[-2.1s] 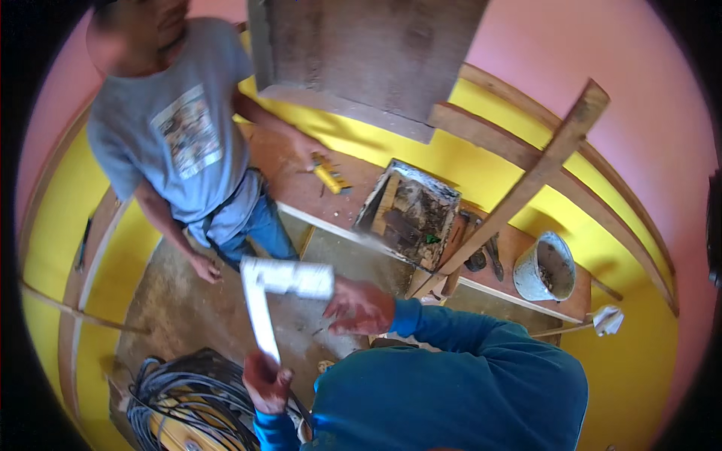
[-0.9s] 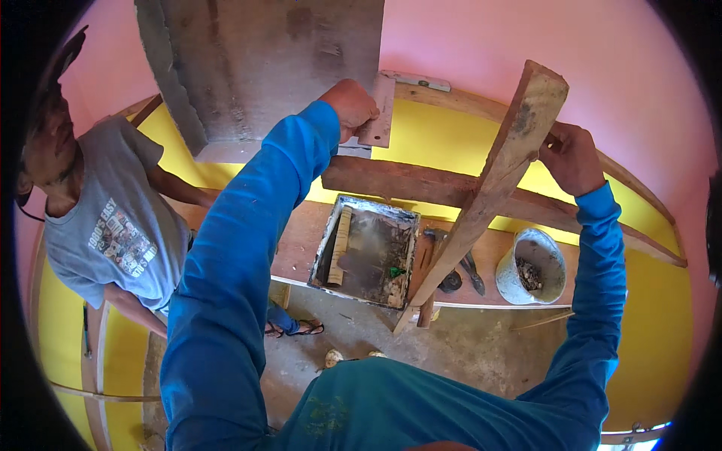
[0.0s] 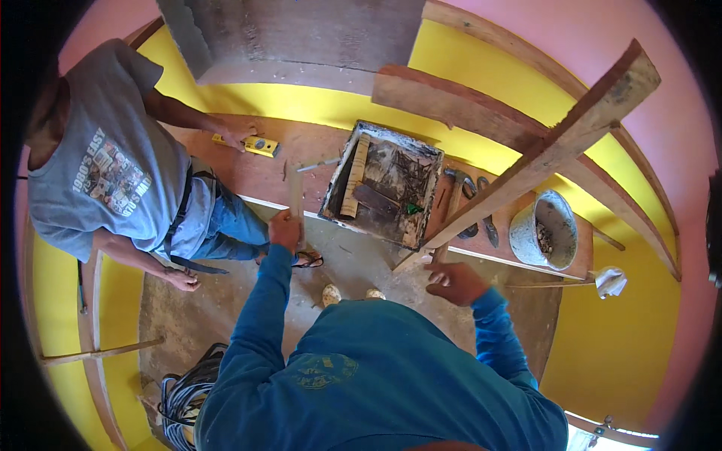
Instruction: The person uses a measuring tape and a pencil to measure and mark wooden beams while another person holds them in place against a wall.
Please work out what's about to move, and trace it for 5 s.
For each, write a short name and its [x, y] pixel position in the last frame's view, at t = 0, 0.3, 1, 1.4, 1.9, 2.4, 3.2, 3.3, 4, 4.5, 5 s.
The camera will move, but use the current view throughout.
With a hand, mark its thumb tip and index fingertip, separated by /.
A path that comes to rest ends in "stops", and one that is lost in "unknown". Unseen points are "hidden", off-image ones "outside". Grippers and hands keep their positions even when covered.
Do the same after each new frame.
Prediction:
metal try square: [297, 180] [295, 166] [303, 161] stops
left hand: [297, 211]/[295, 205] [303, 191]/[301, 196] [306, 306]/[305, 298] [290, 296]/[297, 293] unknown
right hand: [431, 285]/[430, 262] [429, 303]/[434, 287] [426, 338]/[427, 346] [407, 313]/[402, 323] [406, 308]/[421, 300] [425, 333]/[433, 331] [447, 315]/[446, 317] [445, 317]/[444, 319] [425, 358]/[424, 359] [391, 370]/[397, 366] [387, 330]/[407, 334]

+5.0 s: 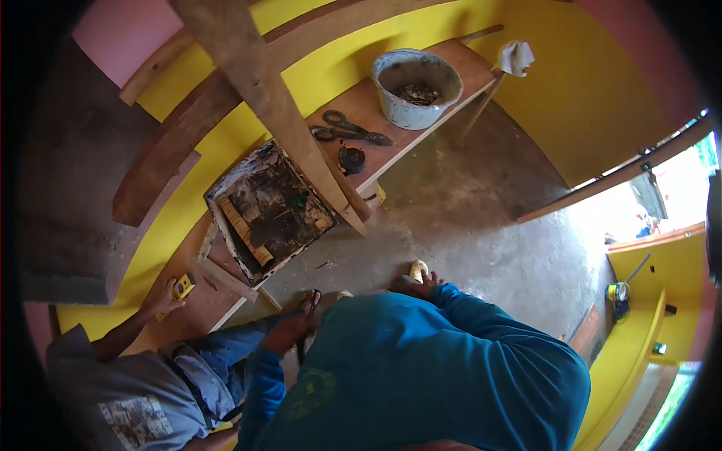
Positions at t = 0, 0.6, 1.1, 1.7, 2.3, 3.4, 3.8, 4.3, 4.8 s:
black and orange tape measure: [351, 160] [335, 164] [430, 230] [300, 373] [288, 329] [164, 337] [52, 250] [66, 263] hidden
left hand: [313, 323]/[315, 309] [351, 166]/[323, 149] [443, 255]/[426, 205] [337, 345]/[292, 295] [308, 313]/[289, 285] [167, 347]/[157, 325] [38, 248]/[39, 225] [64, 220]/[66, 222] [71, 282]/[71, 275]
right hand: [406, 284]/[425, 267] [481, 301]/[483, 297] [432, 218]/[429, 209] [329, 338]/[310, 332] [305, 297]/[300, 288] unknown

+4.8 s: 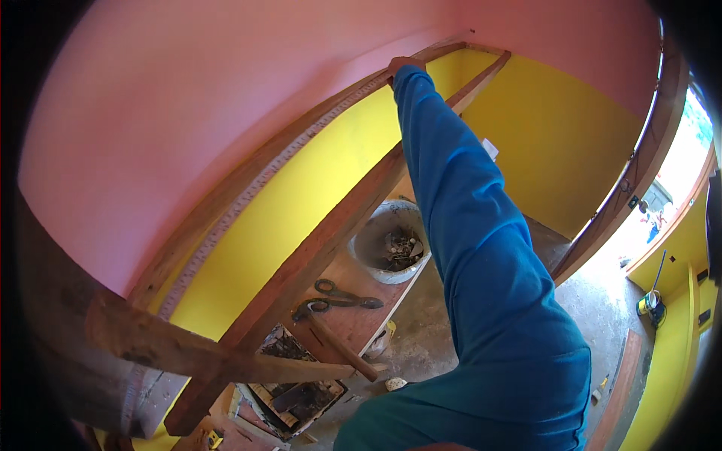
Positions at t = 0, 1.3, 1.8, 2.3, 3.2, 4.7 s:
black and orange tape measure: hidden hidden hidden [118, 374] [111, 355] [114, 361]
left hand: [120, 436]/[118, 429] [108, 405]/[102, 403] [112, 396]/[112, 397] [110, 355]/[111, 352] [105, 338]/[108, 335] [108, 344]/[111, 343]
right hand: [386, 75]/[391, 71] [372, 76]/[369, 79] [352, 86]/[353, 89] [338, 79]/[341, 84] [335, 107]/[331, 93] [357, 90]/[356, 97]

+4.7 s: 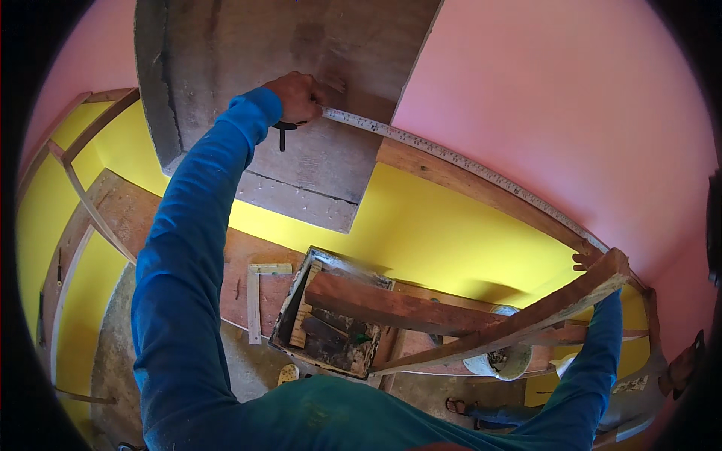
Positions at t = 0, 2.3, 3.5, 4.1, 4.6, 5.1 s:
black and orange tape measure: [290, 117] [199, 56] [244, 116] [242, 121] [158, 122] [165, 125]
left hand: [312, 106]/[311, 110] [220, 41]/[229, 47] [272, 118]/[275, 111] [265, 116]/[267, 111] [188, 115]/[185, 115] [202, 138]/[194, 138]
right hand: [594, 256]/[587, 255] [629, 254]/[626, 251] [596, 256]/[591, 264] [599, 255]/[595, 264] [584, 268]/[596, 249] [628, 323]/[644, 317]

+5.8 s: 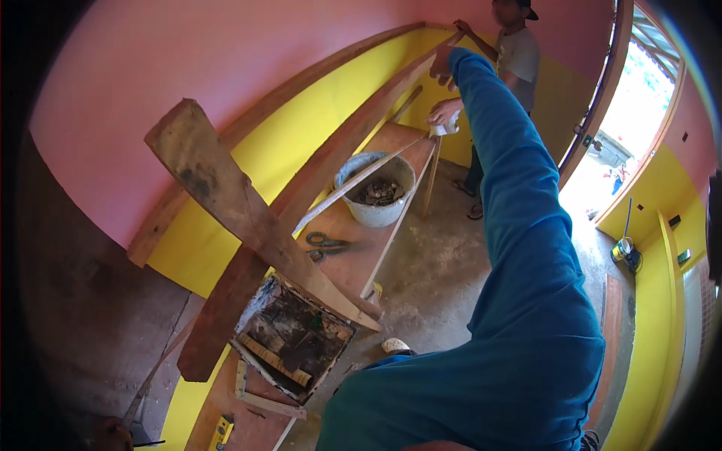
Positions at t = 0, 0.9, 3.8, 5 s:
black and orange tape measure: [118, 435] [116, 433] [159, 415] [162, 417]
orange pencil: hidden hidden [223, 298] [194, 290]
left hand: [116, 425]/[120, 430] [106, 419]/[108, 426] [155, 397]/[152, 379] [158, 396]/[154, 380]
right hand: [431, 70]/[437, 70] [411, 79]/[417, 76] [210, 271]/[209, 261] [191, 301]/[186, 296]

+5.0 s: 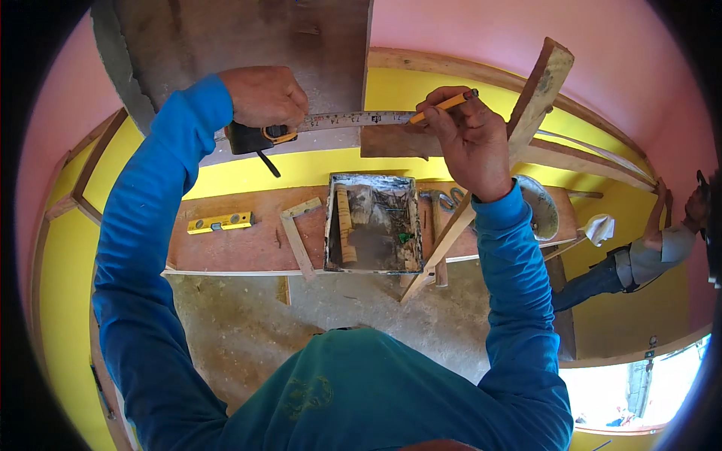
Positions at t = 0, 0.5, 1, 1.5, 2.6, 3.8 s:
black and orange tape measure: [259, 135] [256, 132] [244, 114] [243, 133] [296, 115] [264, 131]
orange pencil: [443, 106] [478, 85] [423, 87] [408, 104] [435, 111] [410, 112]
left hand: [291, 119]/[293, 115] [288, 115]/[291, 109] [268, 99]/[276, 101] [268, 122]/[278, 123] [297, 112]/[306, 88] [266, 126]/[276, 129]
right hand: [434, 107]/[429, 103] [464, 90]/[458, 79] [434, 101]/[439, 95] [422, 120]/[419, 104] [442, 107]/[442, 88] [414, 124]/[417, 105]

